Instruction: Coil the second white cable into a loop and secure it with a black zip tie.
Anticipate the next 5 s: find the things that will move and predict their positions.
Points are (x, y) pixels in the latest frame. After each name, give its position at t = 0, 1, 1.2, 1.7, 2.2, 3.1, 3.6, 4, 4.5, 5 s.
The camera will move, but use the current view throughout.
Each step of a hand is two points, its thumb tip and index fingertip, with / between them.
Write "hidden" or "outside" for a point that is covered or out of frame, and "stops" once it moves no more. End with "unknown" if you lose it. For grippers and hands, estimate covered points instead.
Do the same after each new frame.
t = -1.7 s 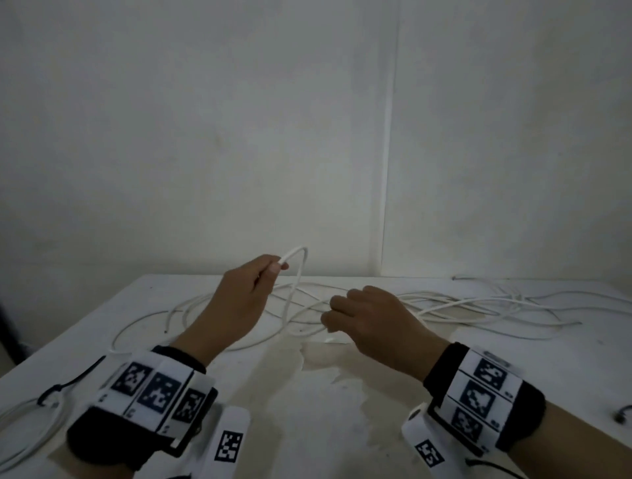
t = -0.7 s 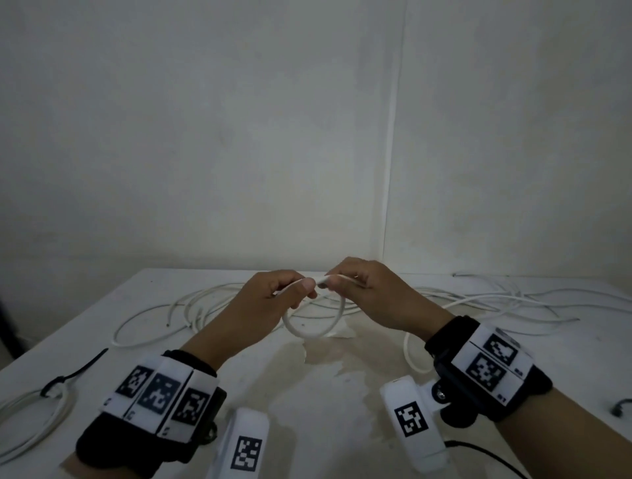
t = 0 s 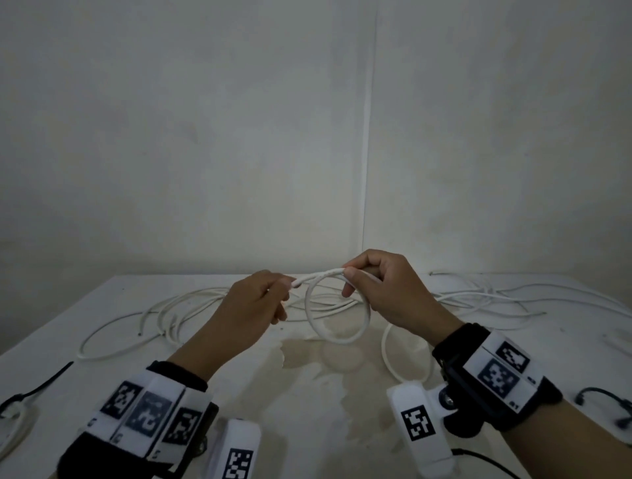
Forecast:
white cable: (337, 306) (320, 313) (311, 313) (333, 319) (336, 310) (249, 274) (266, 287) (294, 329) (306, 324) (265, 276)
left hand: (288, 275)/(300, 291) (316, 291)/(306, 292) (298, 285)/(287, 288) (308, 282)/(317, 313) (303, 276)/(321, 306) (217, 248)/(226, 272) (243, 262)/(258, 287) (285, 288)/(291, 320) (294, 287)/(299, 318) (235, 244)/(243, 266)
right hand: (343, 267)/(343, 277) (339, 275)/(347, 286) (328, 280)/(337, 291) (353, 282)/(359, 291) (353, 276)/(360, 284) (348, 317)/(344, 309) (292, 316)/(291, 328) (280, 299)/(295, 297) (309, 274)/(312, 279) (337, 280)/(325, 261)

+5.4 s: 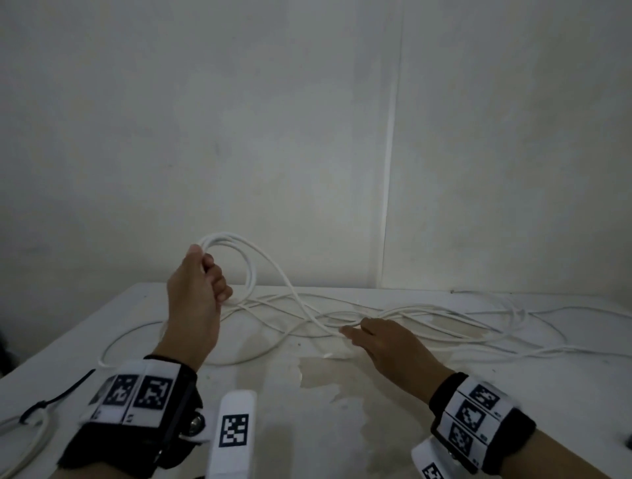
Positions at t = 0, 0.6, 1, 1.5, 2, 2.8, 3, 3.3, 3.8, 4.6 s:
white cable: (233, 272) (286, 309) (322, 327) (344, 344) (340, 328) (328, 330) (332, 336) (321, 324) (326, 326) (285, 299)
left hand: (199, 246)/(205, 263) (269, 275)/(280, 300) (318, 305)/(325, 334) (335, 307)/(331, 342) (324, 288)/(330, 327) (303, 278)/(312, 320) (310, 282)/(320, 325) (292, 276)/(302, 317) (294, 285)/(306, 322) (238, 262)/(248, 296)
right hand: (363, 341)/(342, 329) (325, 332)/(318, 342) (334, 308)/(332, 309) (340, 297)/(340, 307) (359, 289)/(347, 290) (354, 271)/(346, 286) (361, 258)/(357, 272) (349, 280)/(349, 302) (337, 292)/(348, 312) (361, 318)/(348, 285)

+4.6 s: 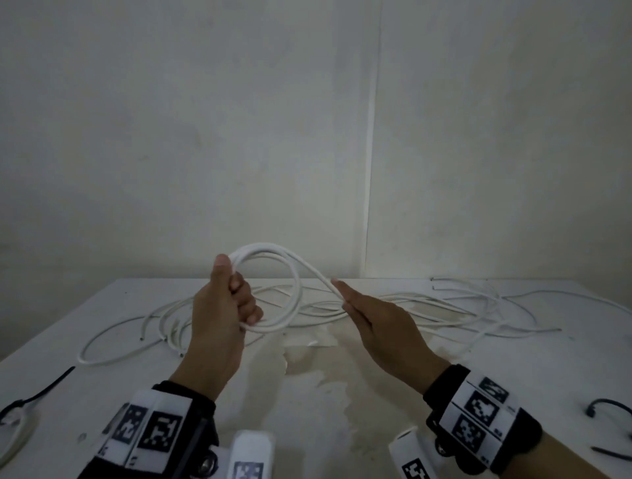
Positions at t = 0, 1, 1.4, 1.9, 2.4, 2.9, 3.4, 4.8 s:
white cable: (267, 287) (289, 297) (308, 324) (315, 327) (303, 318) (311, 307) (284, 298) (319, 340)
left hand: (219, 252)/(230, 285) (263, 266)/(280, 301) (291, 284)/(304, 325) (290, 282)/(293, 318) (271, 275)/(289, 314) (284, 259)/(283, 298) (245, 258)/(248, 291) (301, 291)/(307, 333)
right hand: (342, 305)/(329, 273) (285, 351)/(295, 354) (299, 298)/(307, 306) (325, 274)/(322, 292) (317, 299)/(310, 303) (319, 283)/(318, 292) (354, 284)/(337, 289) (314, 285)/(313, 288)

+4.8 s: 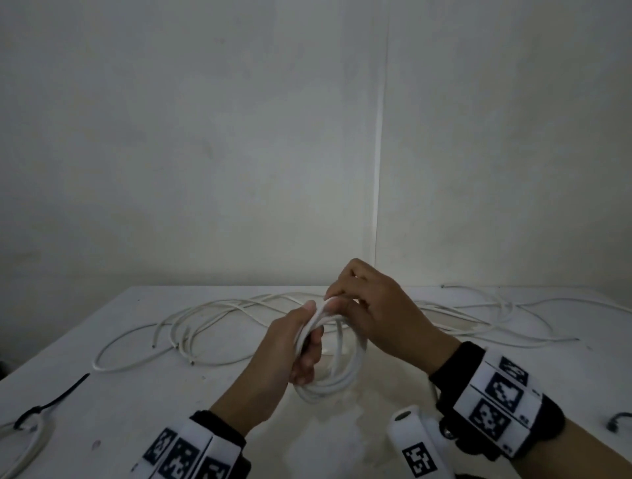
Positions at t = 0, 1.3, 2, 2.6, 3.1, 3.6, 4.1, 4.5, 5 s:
white cable: (330, 350) (334, 337) (331, 336) (325, 334) (330, 343) (340, 348) (305, 324) (316, 342) (326, 335)
left hand: (312, 300)/(317, 343) (310, 289)/(311, 323) (302, 291)/(302, 325) (292, 289)/(292, 323) (304, 295)/(306, 329) (314, 300)/(312, 335) (274, 281)/(269, 312) (281, 298)/(284, 331) (289, 312)/(305, 337)
right hand: (324, 295)/(323, 297) (349, 303)/(340, 320) (360, 293)/(357, 330) (353, 290)/(334, 313) (334, 322)/(335, 313) (341, 371)/(333, 325) (333, 365)/(333, 305) (320, 344)/(331, 295) (342, 300)/(333, 286)

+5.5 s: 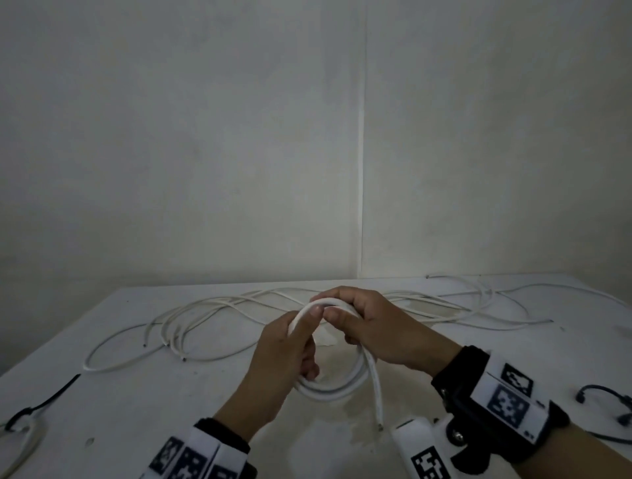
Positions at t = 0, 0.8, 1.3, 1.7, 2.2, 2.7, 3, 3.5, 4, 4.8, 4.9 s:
white cable: (331, 349) (324, 333) (324, 342) (329, 337) (340, 342) (376, 350) (423, 358) (475, 364) (479, 359) (407, 339) (391, 338)
black zip tie: (608, 391) (608, 391) (608, 391) (608, 391) (608, 391) (608, 391) (608, 391) (608, 391) (606, 402) (410, 345) (394, 338)
left hand: (319, 303)/(323, 330) (296, 279)/(300, 318) (303, 278)/(312, 322) (292, 291)/(305, 330) (313, 282)/(316, 329) (355, 290)/(367, 333) (403, 297)/(406, 338) (450, 304)/(455, 342) (456, 302)/(463, 338) (375, 289)/(387, 325) (361, 292)/(373, 322)
right hand: (316, 308)/(306, 302) (321, 289)/(312, 271) (317, 293)/(305, 294) (339, 287)/(336, 313) (354, 294)/(329, 300) (389, 300)/(372, 309) (436, 305)/(410, 298) (611, 341)/(593, 340) (613, 407)/(617, 396) (417, 344)/(432, 334) (403, 339)/(419, 328)

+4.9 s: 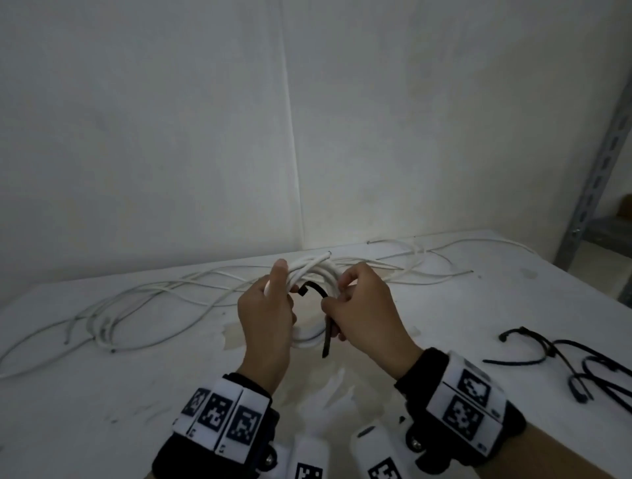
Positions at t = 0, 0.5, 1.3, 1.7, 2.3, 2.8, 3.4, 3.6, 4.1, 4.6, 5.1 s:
white cable: (311, 301) (272, 310) (260, 314) (267, 319) (274, 320) (273, 318) (264, 325) (272, 333) (280, 330) (292, 332) (286, 321)
black zip tie: (325, 301) (277, 303) (243, 298) (257, 286) (262, 289) (266, 290) (250, 289) (262, 296) (281, 286) (289, 286) (272, 281)
left hand: (280, 260)/(294, 287) (248, 276)/(263, 269) (221, 268)/(246, 268) (234, 268)/(253, 292) (238, 267)/(266, 274) (250, 268)/(272, 277) (240, 276)/(257, 284) (253, 281)/(264, 292) (270, 278)/(280, 283) (290, 284)/(295, 300) (264, 272)/(281, 276)
right hand: (324, 301)/(336, 288) (266, 288)/(286, 290) (247, 320)/(228, 310) (255, 291)/(253, 297) (264, 287)/(263, 307) (262, 276)/(260, 296) (256, 285)/(270, 297) (265, 268)/(261, 265) (278, 265)/(280, 276) (291, 236)/(291, 255) (283, 267)/(277, 275)

